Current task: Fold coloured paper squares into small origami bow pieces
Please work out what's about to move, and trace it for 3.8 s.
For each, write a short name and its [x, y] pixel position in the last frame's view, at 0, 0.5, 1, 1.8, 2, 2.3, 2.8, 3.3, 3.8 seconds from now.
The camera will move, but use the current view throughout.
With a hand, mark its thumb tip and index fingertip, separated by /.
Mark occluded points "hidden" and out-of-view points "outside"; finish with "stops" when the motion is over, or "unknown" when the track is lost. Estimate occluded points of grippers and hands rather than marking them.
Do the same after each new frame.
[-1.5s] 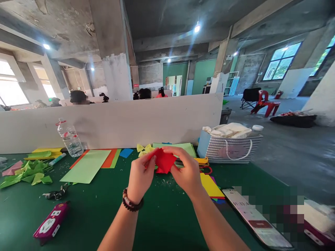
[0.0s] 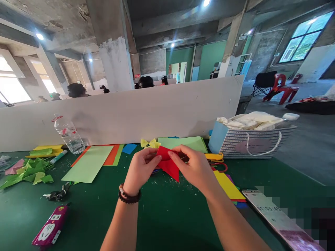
folded red origami paper: [168, 162] [165, 160] [167, 156] [167, 159] [168, 157] [169, 157] [164, 153] [164, 156] [167, 157]
left hand: [163, 155]/[164, 152] [161, 160]/[163, 151] [163, 155]/[162, 143] [158, 151]/[159, 140] [164, 156]/[161, 139] [166, 155]/[163, 140] [166, 157]/[154, 137] [163, 157]/[157, 142] [164, 154]/[160, 148]
right hand: [169, 152]/[170, 157] [169, 154]/[168, 153] [173, 151]/[173, 148] [178, 151]/[178, 149] [177, 149]/[180, 147] [179, 148]/[182, 145] [172, 154]/[176, 140] [172, 154]/[173, 142] [172, 154]/[175, 151]

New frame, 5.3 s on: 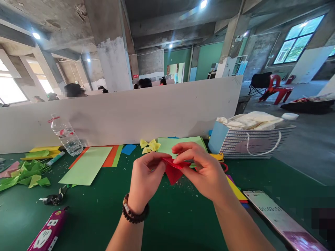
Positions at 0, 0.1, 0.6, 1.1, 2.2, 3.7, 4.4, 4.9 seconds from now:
folded red origami paper: [174, 170] [174, 169] [175, 167] [175, 165] [174, 172] [172, 178] [172, 170] [173, 149]
left hand: [165, 162]/[172, 158] [166, 162]/[172, 157] [168, 163]/[170, 156] [168, 163]/[173, 161] [166, 162]/[171, 163] [167, 164]/[168, 166] [168, 161]/[169, 160] [167, 155]/[165, 162]
right hand: [177, 162]/[175, 164] [179, 162]/[175, 166] [184, 164]/[168, 159] [177, 163]/[172, 159] [175, 164]/[170, 164] [174, 164]/[172, 167] [181, 165]/[180, 166] [176, 158]/[176, 158]

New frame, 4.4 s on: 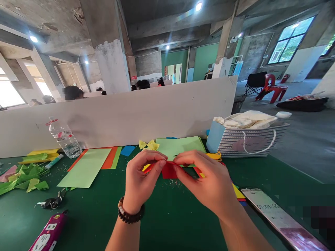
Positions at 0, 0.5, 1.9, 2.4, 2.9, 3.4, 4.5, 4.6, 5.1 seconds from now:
folded red origami paper: [169, 170] [169, 150] [176, 175] [177, 174] [176, 173] [176, 175] [174, 178] [177, 178] [174, 174]
left hand: [165, 162]/[166, 161] [164, 156]/[163, 162] [173, 162]/[170, 165] [174, 162]/[172, 166] [172, 159]/[170, 158] [173, 165]/[163, 157] [172, 165]/[162, 159] [172, 165]/[164, 159] [171, 164]/[167, 160]
right hand: [178, 165]/[177, 167] [173, 158]/[173, 158] [174, 162]/[173, 164] [173, 162]/[176, 163] [173, 160]/[174, 159] [172, 162]/[173, 160] [171, 165]/[172, 166] [171, 164]/[173, 167] [171, 161]/[172, 164]

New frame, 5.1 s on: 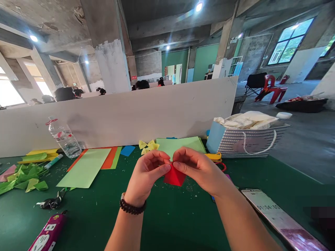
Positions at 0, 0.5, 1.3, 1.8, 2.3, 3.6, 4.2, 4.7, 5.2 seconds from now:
folded red origami paper: [174, 175] [171, 166] [180, 164] [175, 167] [175, 173] [181, 160] [181, 164] [173, 168] [171, 166]
left hand: [172, 165]/[168, 161] [168, 158]/[162, 154] [172, 162]/[173, 159] [171, 160]/[171, 158] [165, 165]/[165, 163] [170, 165]/[174, 167] [168, 156]/[172, 163] [163, 168]/[170, 175] [165, 168]/[171, 180]
right hand: [172, 161]/[173, 164] [174, 161]/[170, 158] [174, 165]/[171, 158] [176, 162]/[173, 157] [175, 164]/[168, 164] [179, 162]/[181, 160] [180, 156]/[174, 153] [177, 166]/[173, 167] [176, 169]/[171, 170]

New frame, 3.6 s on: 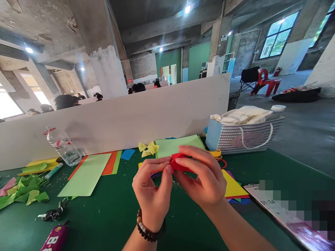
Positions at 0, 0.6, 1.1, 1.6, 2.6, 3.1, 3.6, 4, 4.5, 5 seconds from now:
folded red origami paper: [178, 162] [179, 166] [171, 171] [169, 169] [174, 148] [176, 150] [174, 148] [174, 149] [169, 154] [171, 150]
left hand: [168, 168]/[172, 170] [166, 159]/[171, 166] [162, 171]/[169, 178] [163, 171]/[170, 183] [161, 162]/[167, 152] [172, 165]/[175, 178] [172, 165]/[170, 158] [168, 162]/[172, 160] [168, 157]/[173, 167] [169, 155]/[173, 169]
right hand: [177, 164]/[178, 163] [178, 158]/[172, 156] [175, 168]/[171, 169] [175, 171]/[170, 173] [171, 155]/[169, 152] [173, 158]/[172, 157] [175, 154]/[175, 153] [173, 155]/[173, 156] [172, 157]/[169, 158] [170, 156]/[171, 160]

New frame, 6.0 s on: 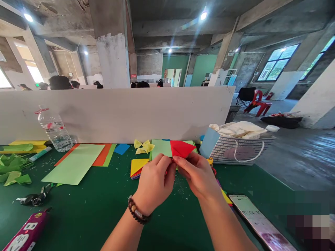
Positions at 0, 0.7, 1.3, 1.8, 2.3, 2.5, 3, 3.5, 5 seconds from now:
folded red origami paper: [181, 150] [174, 157] [175, 160] [175, 161] [182, 170] [180, 170] [169, 151] [170, 156] [169, 161]
left hand: [172, 164]/[174, 174] [174, 165]/[177, 156] [168, 164]/[177, 164] [173, 167]/[180, 168] [176, 174]/[177, 162] [177, 175]/[177, 172] [164, 156]/[159, 150] [166, 155]/[163, 149] [135, 146]/[136, 143]
right hand: [174, 157]/[177, 159] [171, 165]/[169, 163] [170, 168]/[169, 159] [184, 163]/[183, 163] [195, 157]/[189, 157] [188, 158]/[182, 156] [176, 158]/[173, 139] [177, 160]/[174, 139] [172, 162]/[172, 159]

